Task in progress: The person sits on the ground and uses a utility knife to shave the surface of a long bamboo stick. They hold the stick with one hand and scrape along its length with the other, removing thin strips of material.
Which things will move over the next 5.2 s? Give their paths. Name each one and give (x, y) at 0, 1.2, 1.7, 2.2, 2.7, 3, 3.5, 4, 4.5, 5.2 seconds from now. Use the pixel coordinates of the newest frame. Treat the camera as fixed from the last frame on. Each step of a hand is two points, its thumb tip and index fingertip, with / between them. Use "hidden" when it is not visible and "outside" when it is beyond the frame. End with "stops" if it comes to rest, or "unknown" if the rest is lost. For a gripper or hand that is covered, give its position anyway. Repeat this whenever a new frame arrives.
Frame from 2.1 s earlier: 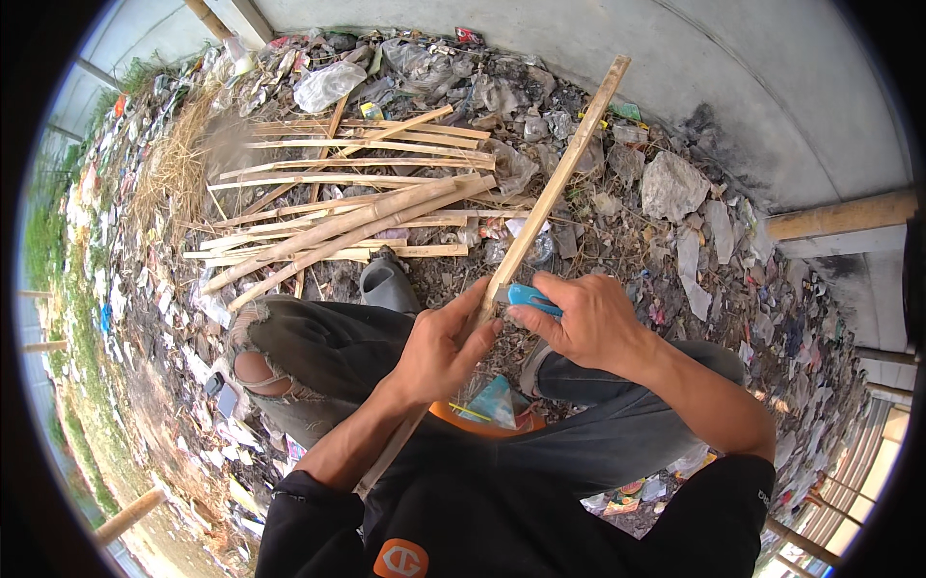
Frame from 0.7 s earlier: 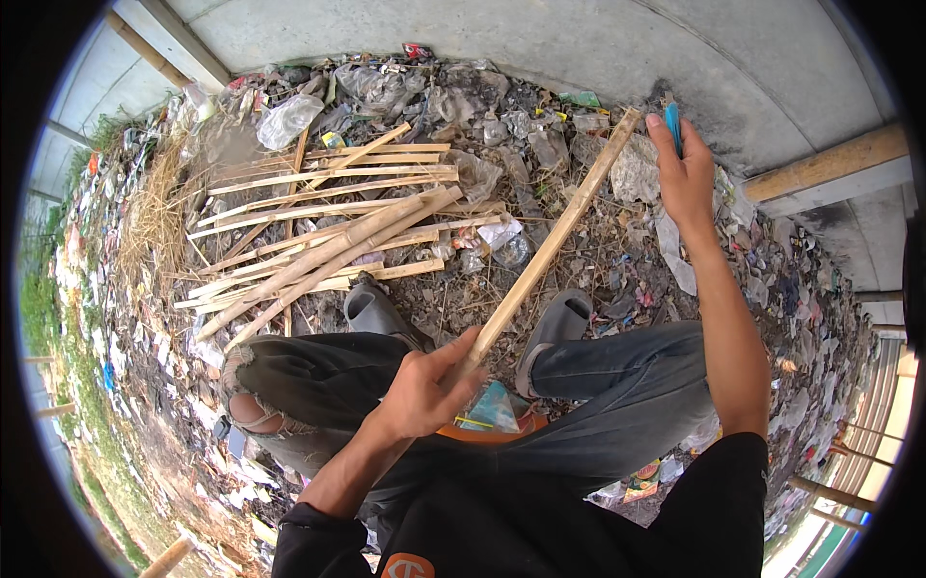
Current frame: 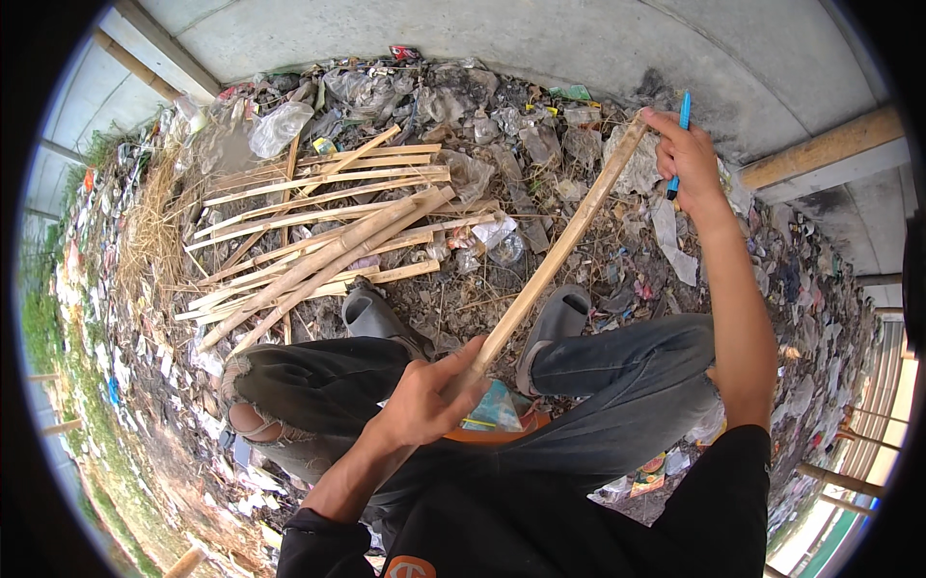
long bamboo stick: (496, 341) (437, 300) (442, 312) (437, 302) (462, 311) (470, 327) (470, 330) (490, 325) (498, 319) (496, 330)
blue utility knife: (680, 142) (527, 245) (494, 352) (533, 255) (487, 339) (565, 190) (573, 164) (621, 157) (631, 153) (651, 117)
left hand: (481, 389)/(477, 336) (450, 338)/(454, 315) (469, 348)/(471, 343) (452, 335)/(452, 309) (460, 357)/(457, 306) (465, 373)/(463, 328) (465, 379)/(465, 334) (479, 377)/(486, 326) (472, 373)/(482, 335) (483, 378)/(479, 332)
right hand: (649, 112)/(646, 120) (515, 260)/(537, 245) (502, 363)/(511, 336) (518, 274)/(546, 265) (471, 356)/(508, 342) (536, 209)/(565, 234) (558, 164)/(589, 205) (588, 136)/(589, 155) (604, 125)/(590, 143) (643, 107)/(656, 145)

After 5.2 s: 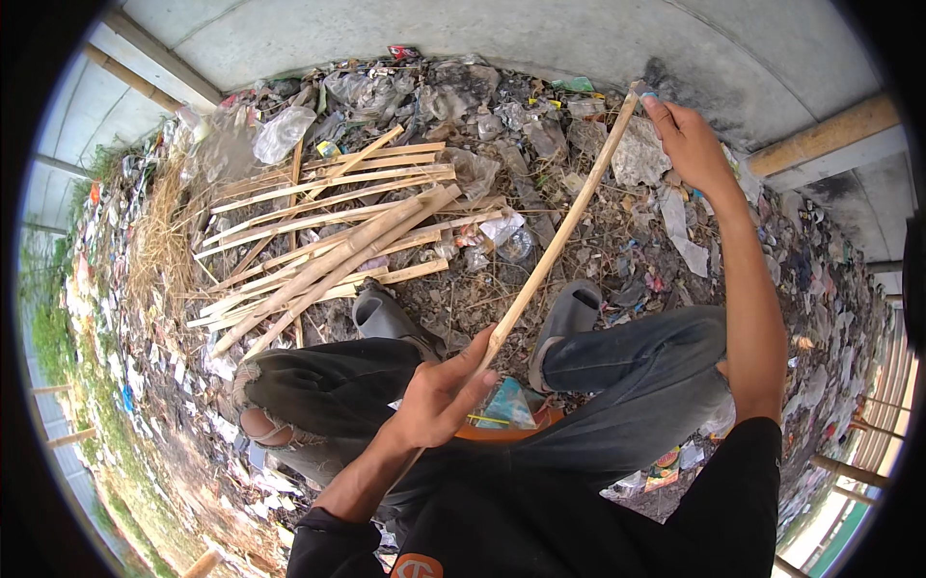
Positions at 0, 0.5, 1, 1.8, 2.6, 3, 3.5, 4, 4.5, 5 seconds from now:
long bamboo stick: (503, 329) (495, 323) (489, 322) (474, 311) (475, 304) (468, 302) stops
blue utility knife: (655, 107) (632, 106) (615, 118) (552, 175) (554, 174) (529, 215) (504, 276) (514, 277) (509, 282) (506, 292)
left hand: (491, 379)/(487, 332) (482, 377)/(478, 332) (481, 372)/(477, 325) (470, 361)/(462, 315) (466, 364)/(459, 316) (464, 363)/(457, 314) (461, 363)/(455, 313) (466, 359)/(460, 310) stops
right hand: (647, 98)/(661, 135) (620, 97)/(639, 142) (600, 112)/(637, 165) (539, 178)/(569, 219) (544, 172)/(564, 215) (513, 221)/(542, 253) (491, 276)/(512, 305) (493, 279)/(523, 297) (492, 284)/(524, 307) (486, 294)/(528, 315)

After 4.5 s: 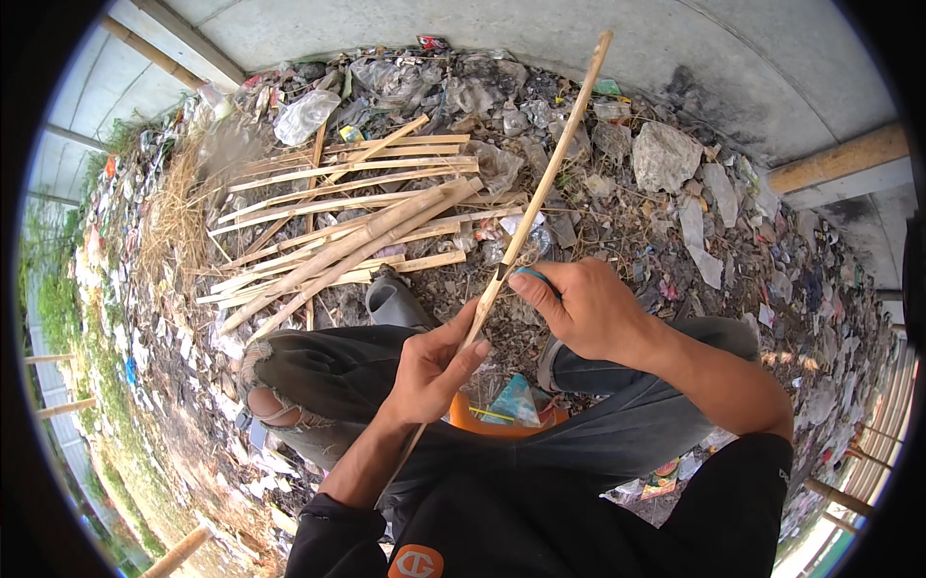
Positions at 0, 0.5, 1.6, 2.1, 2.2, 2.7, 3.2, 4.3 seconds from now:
blue utility knife: (532, 277) (528, 287) (521, 289) (541, 316) (542, 315) (529, 317) (509, 317) (538, 288)
left hand: (484, 348)/(479, 301) (485, 347)/(479, 301) (483, 344)/(481, 299) (481, 345)/(483, 301) (483, 342)/(483, 298) (483, 344)/(483, 300) (484, 341)/(480, 297) (469, 327)/(465, 285)
right hand: (516, 278)/(544, 304) (510, 287)/(547, 312) (505, 283)/(542, 318) (510, 282)/(553, 335) (510, 283)/(544, 339) (503, 294)/(538, 342) (495, 310)/(529, 340) (496, 322)/(508, 303)

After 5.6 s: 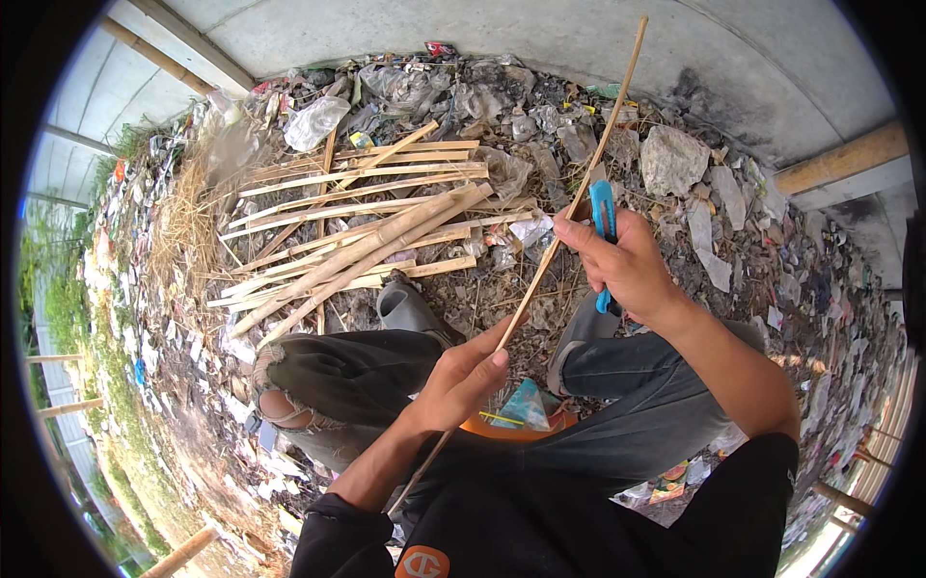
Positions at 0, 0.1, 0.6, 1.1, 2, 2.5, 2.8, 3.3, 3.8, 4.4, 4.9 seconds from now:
long bamboo stick: (524, 303) (523, 299) (493, 293) (497, 296) (524, 293) (494, 293) (490, 300) (508, 294) (550, 458) (546, 471) (493, 442)
blue utility knife: (605, 231) (593, 226) (534, 299) (528, 301) (599, 189) (518, 328) (548, 237) (534, 324) (816, 333) (752, 446) (714, 425)
left hand: (504, 351)/(518, 312) (502, 348)/(513, 309) (489, 337)/(492, 298) (489, 343)/(490, 307) (503, 353)/(506, 310) (489, 340)/(483, 294) (488, 346)/(481, 305) (495, 356)/(492, 305) (512, 495)/(530, 450) (521, 502)/(526, 461) (478, 484)/(468, 439)
right hand: (559, 231)/(566, 252) (561, 229)/(572, 245) (518, 311)/(556, 304) (516, 302)/(557, 299) (564, 199)/(568, 213) (501, 340)/(535, 333) (532, 240)/(565, 260) (515, 343)/(558, 339) (838, 310)/(807, 331) (783, 436)/(750, 438) (698, 410)/(689, 414)

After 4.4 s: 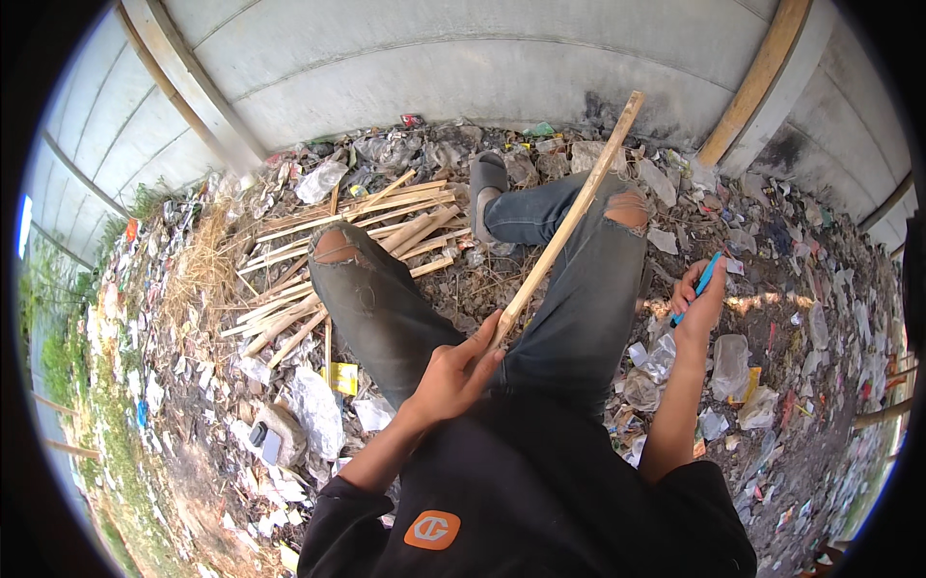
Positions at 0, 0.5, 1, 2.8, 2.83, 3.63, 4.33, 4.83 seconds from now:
long bamboo stick: (509, 316) (466, 314) (476, 333) (435, 329) (432, 333) (417, 342) (426, 332) (428, 331)
blue utility knife: (702, 283) (640, 258) (572, 289) (458, 323) (459, 320) (505, 395) (488, 293) (449, 341)
left hand: (497, 356)/(491, 312) (460, 358)/(447, 322) (478, 354)/(467, 324) (432, 340)/(423, 341) (429, 346)/(421, 344) (413, 355)/(408, 349) (423, 341)/(418, 343) (423, 341)/(418, 343)
right hand: (724, 259)/(695, 278) (615, 246)/(617, 262) (544, 282)/(549, 297) (451, 319)/(472, 330) (454, 314)/(475, 326) (509, 414)/(525, 395) (472, 307)/(492, 307) (434, 360)/(450, 340)

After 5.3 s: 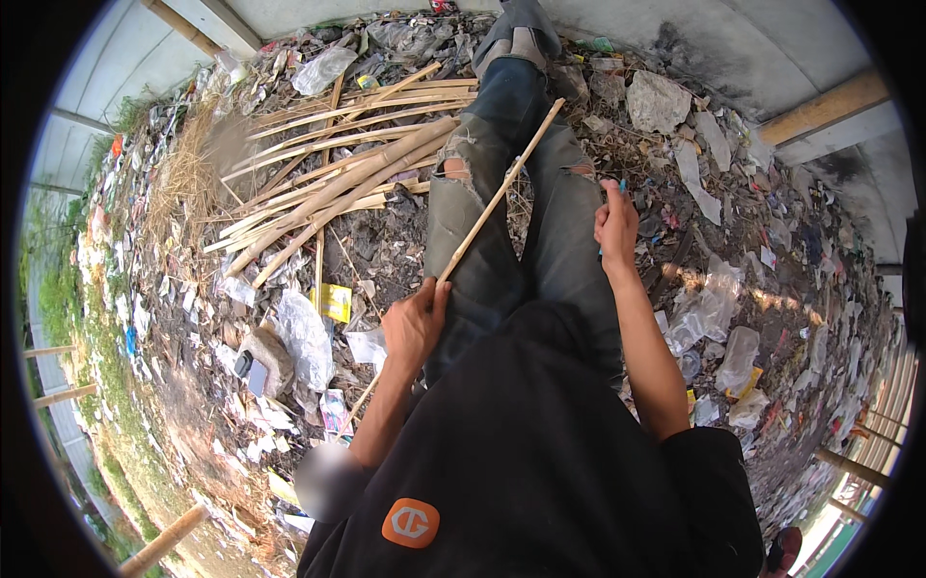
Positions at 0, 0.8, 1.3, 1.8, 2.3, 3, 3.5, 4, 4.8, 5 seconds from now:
long bamboo stick: (446, 273) (441, 276) (437, 279) (439, 283) (432, 288) (438, 287) (437, 272) (443, 276) (454, 265) (441, 259)
blue utility knife: (619, 192) (509, 217) (534, 185) (606, 131) (581, 160) (635, 147) (568, 180) (550, 185) (517, 202) (480, 250)
left hand: (445, 286)/(432, 285) (416, 316)/(411, 308) (417, 312)/(413, 307) (416, 313)/(411, 305) (409, 320)/(404, 310) (407, 324)/(403, 307) (412, 310)/(408, 293) (422, 306)/(417, 285) (448, 279)/(441, 269) (444, 268)/(432, 268)
right hand: (610, 186)/(605, 193) (492, 222)/(518, 234) (515, 190)/(536, 205) (588, 127)/(598, 159) (560, 164)/(577, 183) (621, 140)/(614, 157) (550, 154)/(536, 160) (516, 192)/(514, 193) (491, 205)/(504, 227) (467, 249)/(492, 262)

